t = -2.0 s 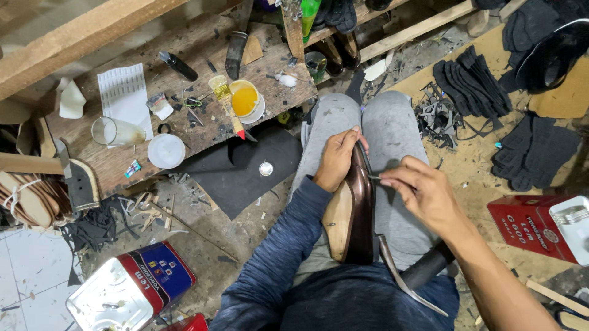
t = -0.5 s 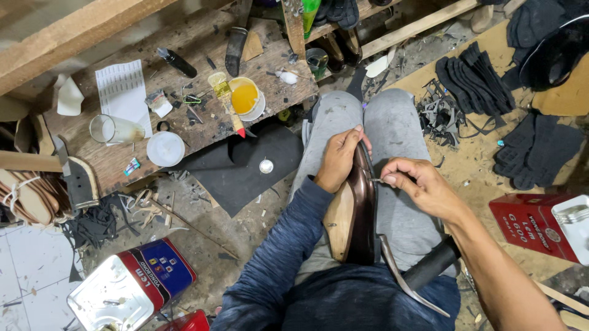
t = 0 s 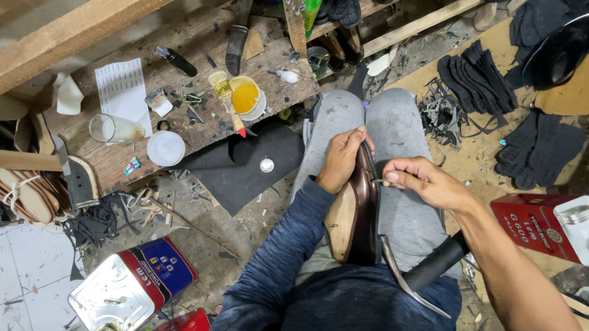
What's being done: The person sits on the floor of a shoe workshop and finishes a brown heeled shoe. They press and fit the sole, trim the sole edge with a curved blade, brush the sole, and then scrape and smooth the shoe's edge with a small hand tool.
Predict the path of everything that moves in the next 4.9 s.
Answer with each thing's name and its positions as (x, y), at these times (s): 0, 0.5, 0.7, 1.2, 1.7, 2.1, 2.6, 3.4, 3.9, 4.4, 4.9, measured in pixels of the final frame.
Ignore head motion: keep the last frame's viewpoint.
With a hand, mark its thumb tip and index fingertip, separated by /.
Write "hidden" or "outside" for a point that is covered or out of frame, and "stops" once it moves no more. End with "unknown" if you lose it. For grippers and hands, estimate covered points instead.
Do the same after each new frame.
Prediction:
small metal scraping tool: (381, 181) (382, 184) (388, 174) (381, 181) (387, 181) (383, 180) (388, 180) (382, 186) (383, 191) (387, 193) (394, 183)
left hand: (362, 128)/(372, 148) (361, 129)/(370, 148) (361, 128)/(369, 148) (360, 127)/(370, 148) (361, 127)/(371, 147) (361, 126)/(371, 147) (360, 127)/(371, 146) (362, 126)/(372, 146) (363, 127)/(372, 147) (371, 126)/(380, 146) (380, 125)/(386, 146)
right hand: (387, 177)/(387, 187) (391, 183)/(388, 189) (394, 183)/(394, 176) (392, 181)/(389, 178) (391, 187)/(389, 176) (396, 183)/(391, 179) (388, 189)/(388, 179) (395, 188)/(388, 182) (393, 194)/(389, 188) (394, 198)/(393, 190) (405, 189)/(402, 184)

